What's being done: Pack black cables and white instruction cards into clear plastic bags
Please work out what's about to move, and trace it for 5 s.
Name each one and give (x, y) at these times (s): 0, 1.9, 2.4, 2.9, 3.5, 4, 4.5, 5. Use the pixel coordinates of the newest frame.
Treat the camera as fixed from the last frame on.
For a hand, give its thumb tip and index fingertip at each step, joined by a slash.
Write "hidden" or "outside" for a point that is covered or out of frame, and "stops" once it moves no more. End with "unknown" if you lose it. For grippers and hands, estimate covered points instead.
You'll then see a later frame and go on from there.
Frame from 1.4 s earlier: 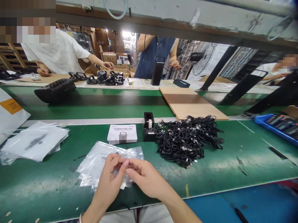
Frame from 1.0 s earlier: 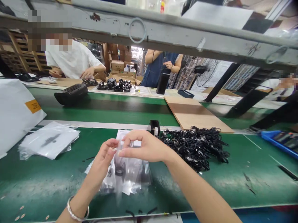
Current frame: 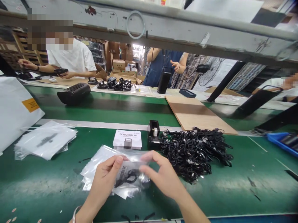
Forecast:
clear plastic bag: hidden hidden (111, 172) (111, 172) (114, 168) (119, 169) (118, 169) (124, 168)
white instruction card: (128, 138) (128, 138) (128, 138) (115, 149) (160, 177) (156, 172) (163, 171) (165, 171)
left hand: (121, 157)/(126, 161) (128, 165)/(128, 168) unknown
right hand: (143, 167)/(143, 157) (131, 163)/(134, 175) (130, 155)/(129, 144) (128, 150)/(127, 154) (170, 179)/(172, 186) (164, 177)/(164, 183) (172, 177)/(170, 178) (174, 178)/(171, 180)

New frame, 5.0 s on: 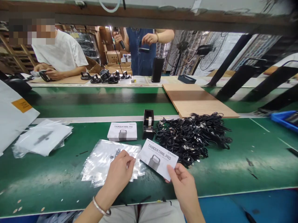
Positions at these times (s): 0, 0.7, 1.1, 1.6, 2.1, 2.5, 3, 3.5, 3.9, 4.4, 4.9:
clear plastic bag: (114, 159) (116, 159) (114, 158) (122, 160) (120, 159) (119, 161) (110, 166) (66, 188) (94, 194) (110, 169) (122, 163)
white instruction card: (158, 159) (150, 175) (144, 170) (118, 158) (116, 156) (117, 161) (107, 165) (87, 183) (98, 190) (112, 173) (123, 166)
coiled black cable: hidden hidden hidden hidden (144, 168) (136, 161) (117, 166) (95, 185) (101, 193) (120, 174) (125, 169)
left hand: (134, 158)/(134, 167) (135, 165)/(135, 165) (134, 164)/(135, 169) (136, 164)/(134, 168) (134, 165)/(133, 169) (132, 169)/(133, 174) (126, 160)/(127, 165) (83, 159)/(97, 141) (117, 174)/(118, 168) (114, 154)/(115, 162) (119, 155)/(121, 157)
right hand: (167, 165)/(165, 167) (157, 176)/(158, 183) (156, 169)/(158, 175) (166, 159)/(165, 153) (144, 173)/(143, 174) (137, 166)/(137, 162) (126, 162)/(128, 164) (81, 177)/(94, 166) (125, 179)/(134, 171) (138, 159)/(146, 154) (140, 150)/(134, 152)

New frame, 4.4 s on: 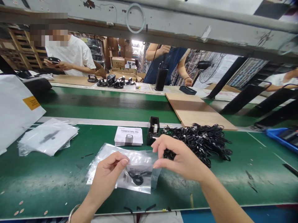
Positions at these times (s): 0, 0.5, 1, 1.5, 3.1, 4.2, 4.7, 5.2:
white instruction card: (133, 175) (136, 170) (135, 169) (131, 168) hidden hidden hidden hidden
coiled black cable: (136, 177) (137, 173) (140, 171) (134, 172) hidden hidden hidden hidden
clear plastic bag: hidden hidden hidden hidden (123, 169) (121, 163) stops
white instruction card: (129, 135) (129, 135) (129, 135) (129, 135) (128, 135) (162, 174) (155, 169) (152, 183)
left hand: (127, 158)/(127, 165) (130, 159)/(131, 161) (135, 156)/(134, 162) (129, 155)/(129, 158) (87, 185)/(96, 175) (137, 168)/(135, 174) (136, 167)/(136, 175) (137, 174)/(136, 171)
right hand: (155, 163)/(162, 159) (151, 155)/(145, 157) (162, 137)/(160, 133) (155, 135)/(153, 141) (131, 140)/(128, 140) (172, 172)/(168, 170) (166, 171)/(162, 168) (162, 181)/(159, 182)

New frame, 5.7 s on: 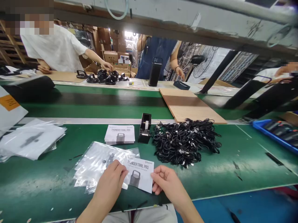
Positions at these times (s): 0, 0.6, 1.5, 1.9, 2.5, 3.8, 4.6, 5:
clear plastic bag: (111, 162) (113, 166) (113, 165) (113, 165) (105, 160) (123, 167) (134, 181) (130, 186)
white instruction card: (139, 173) (108, 164) (108, 165) (109, 164) (104, 162) (120, 169) (127, 184) (124, 192)
coiled black cable: hidden hidden (131, 170) (123, 166) (105, 159) (118, 177) hidden hidden
left hand: (125, 170)/(125, 176) (125, 171)/(123, 178) (124, 169)/(123, 175) (121, 163)/(121, 167) (95, 142)/(97, 149) (119, 154)/(119, 157) (123, 166)/(121, 172) (123, 164)/(122, 170)
right hand: (149, 172)/(152, 177) (151, 156)/(144, 152) (135, 173)/(130, 166) (124, 167)/(121, 153) (110, 157)/(115, 150) (133, 166)/(138, 160) (128, 162)/(124, 165) (132, 154)/(126, 160)

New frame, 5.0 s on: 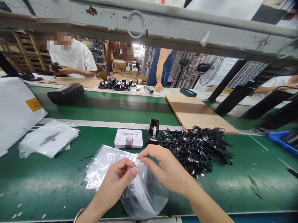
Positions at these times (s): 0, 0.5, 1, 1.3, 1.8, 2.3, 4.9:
clear plastic bag: (143, 189) (139, 172) (132, 168) (136, 174) (134, 169) (135, 168) hidden
white instruction card: (139, 193) (133, 176) (131, 170) (134, 176) (133, 171) (134, 170) hidden
coiled black cable: hidden (134, 186) (132, 186) (131, 186) (133, 180) (136, 178) hidden
left hand: (137, 166)/(135, 172) (126, 159)/(128, 166) (132, 171)/(131, 163) (126, 159)/(128, 163) (127, 155)/(127, 156) (130, 155)/(126, 163) unknown
right hand: (146, 157)/(141, 162) (146, 168)/(146, 154) (146, 160)/(145, 169) (147, 161)/(146, 161) (145, 156)/(141, 158) (152, 156)/(143, 153) (134, 142)/(133, 146)

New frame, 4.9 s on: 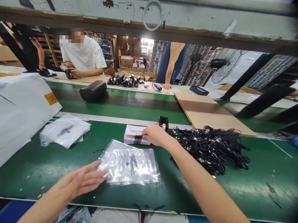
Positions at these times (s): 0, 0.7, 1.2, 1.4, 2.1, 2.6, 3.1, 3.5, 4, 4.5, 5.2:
clear plastic bag: (132, 165) (126, 159) (125, 159) (124, 158) (126, 160) (131, 161) (130, 162) (129, 162) (128, 167) (131, 167) (153, 169)
white instruction card: (137, 133) (169, 170) (171, 170) (164, 164) (154, 178) (143, 166) (131, 161) (130, 160) (123, 170) (127, 169) (153, 170)
coiled black cable: hidden hidden hidden hidden hidden hidden hidden (154, 175) (145, 173) (133, 171) (150, 174)
right hand: (143, 138)/(142, 142) (180, 172)/(178, 175) (179, 172)/(177, 175) (173, 169)/(172, 175) (161, 181)/(163, 191) (150, 170)/(151, 174) (184, 152)/(188, 154) (158, 174)/(157, 177) (147, 166)/(145, 174) (142, 154)/(137, 163) (169, 169)/(164, 144)

